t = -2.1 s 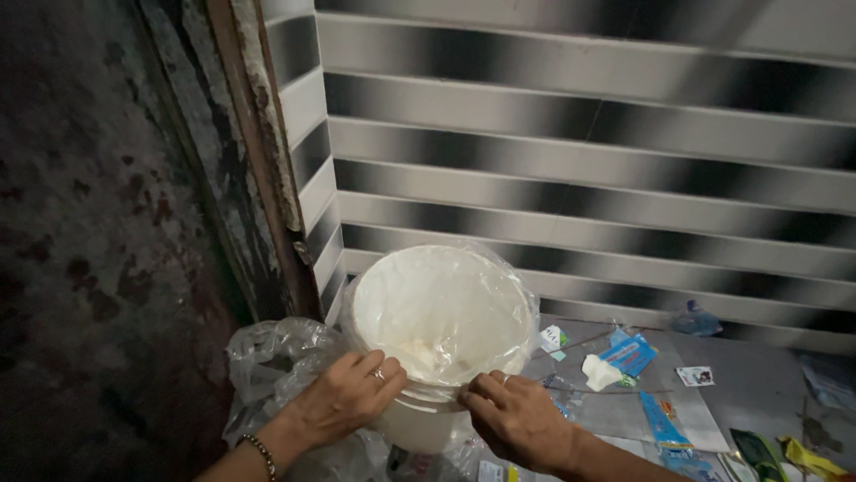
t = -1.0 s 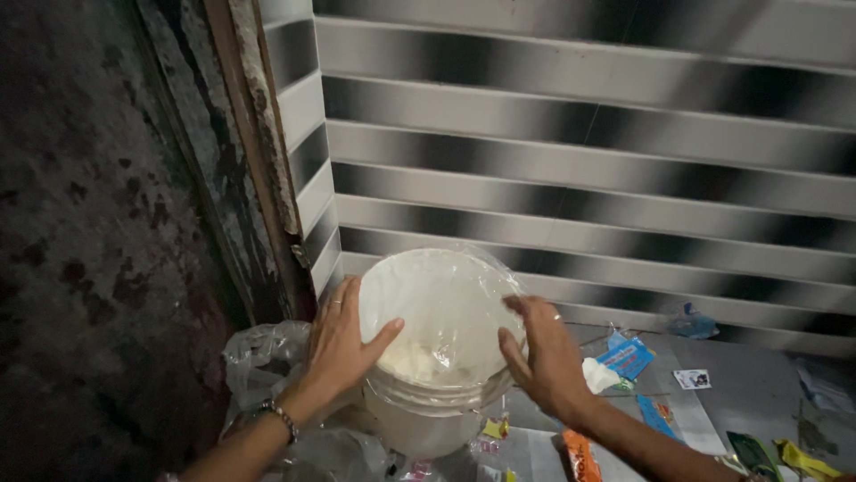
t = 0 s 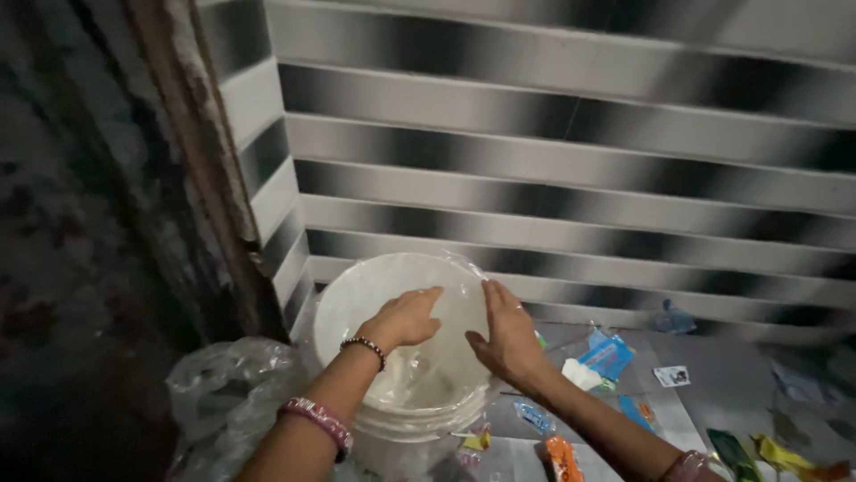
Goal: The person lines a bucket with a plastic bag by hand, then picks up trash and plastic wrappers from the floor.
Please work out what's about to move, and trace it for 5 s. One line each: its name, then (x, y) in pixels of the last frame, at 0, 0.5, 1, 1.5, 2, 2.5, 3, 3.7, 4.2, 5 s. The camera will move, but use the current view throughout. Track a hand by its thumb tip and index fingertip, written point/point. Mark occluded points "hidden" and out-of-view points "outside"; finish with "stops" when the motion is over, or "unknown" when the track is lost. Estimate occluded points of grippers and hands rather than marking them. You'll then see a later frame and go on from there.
white plastic bucket: (405, 356) (405, 356) (405, 356) (411, 358) (418, 332) (420, 320) stops
clear plastic liner bag: (407, 335) (404, 333) (411, 334) (413, 331) (423, 305) (424, 293) (419, 294) stops
left hand: (434, 323)/(435, 287) (433, 319)/(419, 300) (345, 292)/(338, 271) (321, 312)/(309, 312) (334, 293)/(335, 283) (335, 269)/(333, 267) (321, 267)/(317, 286) (387, 390)/(394, 378) (380, 392)/(395, 367) (332, 326)/(324, 332)
right hand: (469, 333)/(487, 279) (467, 318)/(492, 279) (492, 330)/(507, 315) (499, 336)/(509, 357) (502, 321)/(506, 316) (499, 310)/(506, 308) (496, 300)/(499, 307) (487, 376)/(470, 354) (481, 382)/(467, 358) (501, 331)/(505, 326)

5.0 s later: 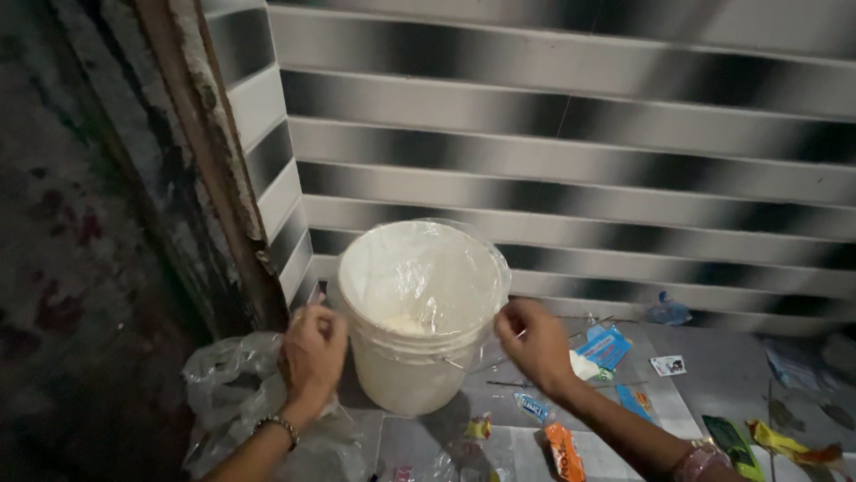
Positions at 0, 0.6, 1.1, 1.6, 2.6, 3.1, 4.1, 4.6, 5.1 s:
clear plastic liner bag: (421, 284) (418, 283) (419, 283) (422, 283) (427, 287) (421, 284) (426, 290) (433, 295) (437, 298)
left hand: (341, 317)/(334, 323) (338, 328)/(337, 339) (345, 330)/(351, 353) (349, 341)/(351, 352) (320, 283)/(321, 300) (332, 270)/(330, 283) (413, 312)/(415, 284) (414, 301)/(415, 293) (418, 300)/(422, 291)
right hand: (500, 320)/(504, 316) (497, 324)/(502, 321) (509, 299)/(510, 312) (501, 313)/(502, 325) (523, 282)/(523, 290) (506, 262)/(505, 271) (431, 318)/(446, 321) (428, 323)/(437, 324) (460, 310)/(460, 299)

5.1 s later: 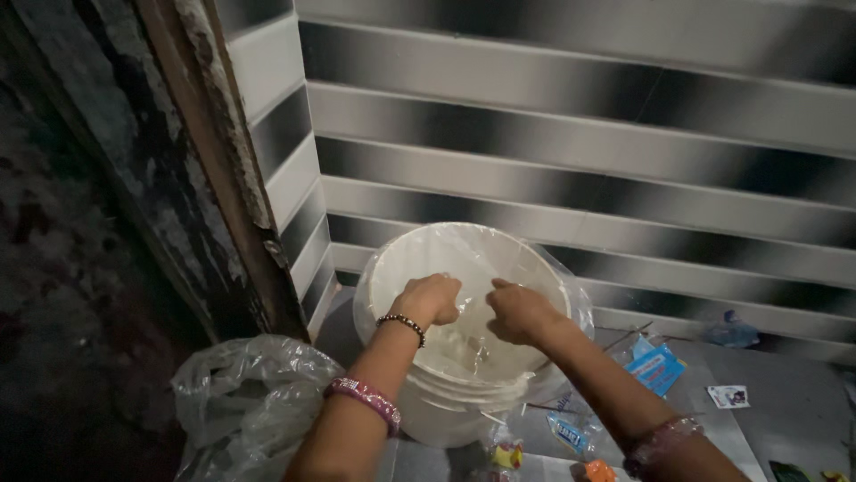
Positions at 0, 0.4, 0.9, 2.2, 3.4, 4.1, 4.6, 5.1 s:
clear plastic liner bag: (469, 308) (471, 304) (467, 301) (466, 306) (472, 310) (458, 313) (449, 313) (456, 306)
left hand: (448, 310)/(451, 298) (443, 344)/(442, 342) (435, 316)/(435, 313) (443, 345)/(437, 341) (438, 345)/(431, 335) (452, 345)/(444, 338) (437, 367)/(433, 350) (440, 370)/(435, 367)
right hand: (496, 325)/(496, 311) (497, 353)/(507, 340) (493, 344)/(499, 338) (514, 326)/(503, 319) (502, 316)/(494, 312) (501, 336)/(494, 336) (506, 352)/(504, 357) (493, 343)/(500, 352)

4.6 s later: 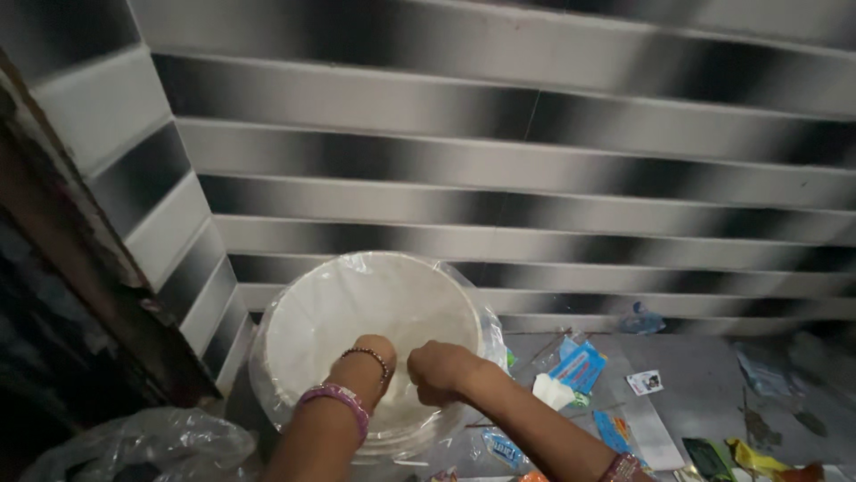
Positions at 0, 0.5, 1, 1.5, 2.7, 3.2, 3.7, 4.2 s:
clear plastic liner bag: (376, 352) (383, 342) (386, 341) (378, 346) (403, 336) (403, 336) (394, 335) (392, 334)
left hand: (369, 411)/(365, 390) (373, 414)/(369, 410) (413, 397)/(402, 388) (390, 397)/(388, 388) (302, 281)/(300, 281) (285, 300)/(293, 306) (278, 293)/(278, 300) (296, 277)/(269, 253)
right hand: (436, 388)/(435, 392) (423, 379)/(431, 386) (449, 333)/(437, 328) (427, 347)/(410, 343) (363, 313)/(346, 304) (369, 313)/(350, 298) (327, 381)/(315, 381) (390, 357)/(382, 358)

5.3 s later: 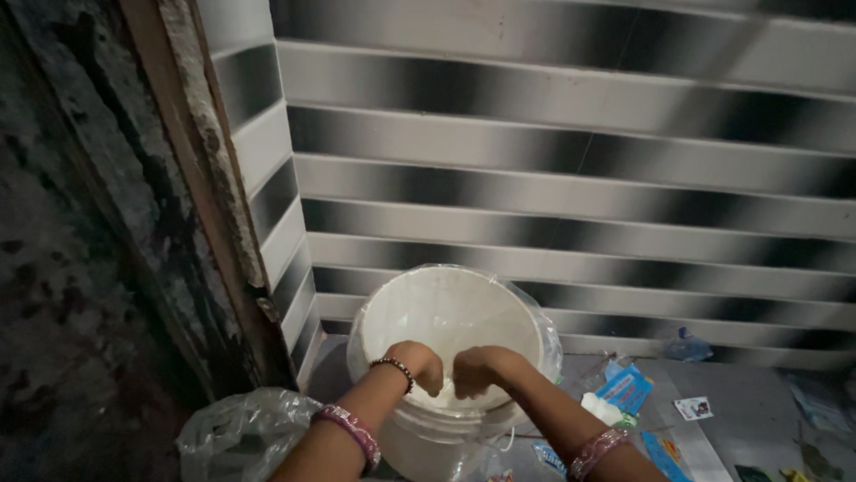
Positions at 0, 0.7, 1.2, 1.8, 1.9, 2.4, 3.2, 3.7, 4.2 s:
clear plastic liner bag: (453, 344) (448, 340) (436, 342) (432, 345) (432, 348) (448, 334) (445, 338) stops
left hand: (429, 396)/(421, 389) (458, 353)/(458, 350) (448, 373)/(443, 367) (436, 407)/(465, 381) (439, 407)/(466, 384) (458, 394)/(439, 398) (510, 415)/(500, 393) (524, 437)/(517, 415) (534, 445)/(545, 408)
right hand: (464, 399)/(469, 397) (492, 296)/(483, 279) (517, 309)/(500, 295) (516, 306)/(501, 296) (511, 305)/(501, 293) (496, 371)/(510, 361) (536, 352)/(534, 345) (539, 366)/(539, 369) (549, 369)/(547, 370)

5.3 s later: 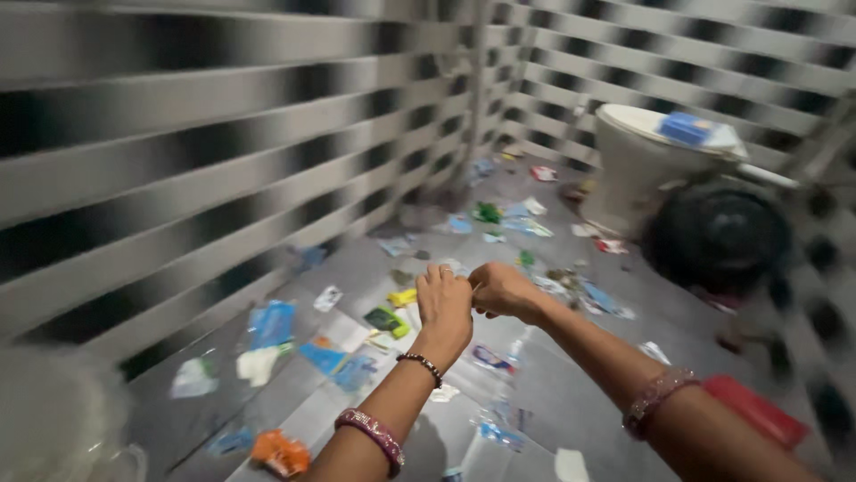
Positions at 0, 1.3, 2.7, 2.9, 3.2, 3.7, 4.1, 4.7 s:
left hand: (463, 306)/(459, 290) (626, 353)/(630, 343) (619, 386)/(618, 378) (618, 388)/(617, 378) (616, 388)/(615, 380) (614, 391)/(611, 378) stops
right hand: (471, 299)/(468, 299) (637, 348)/(636, 346) (630, 387)/(624, 378) (628, 386)/(625, 380) (629, 388)/(627, 379) (625, 385)/(630, 375) (625, 390)/(628, 381) (626, 382)/(631, 382)

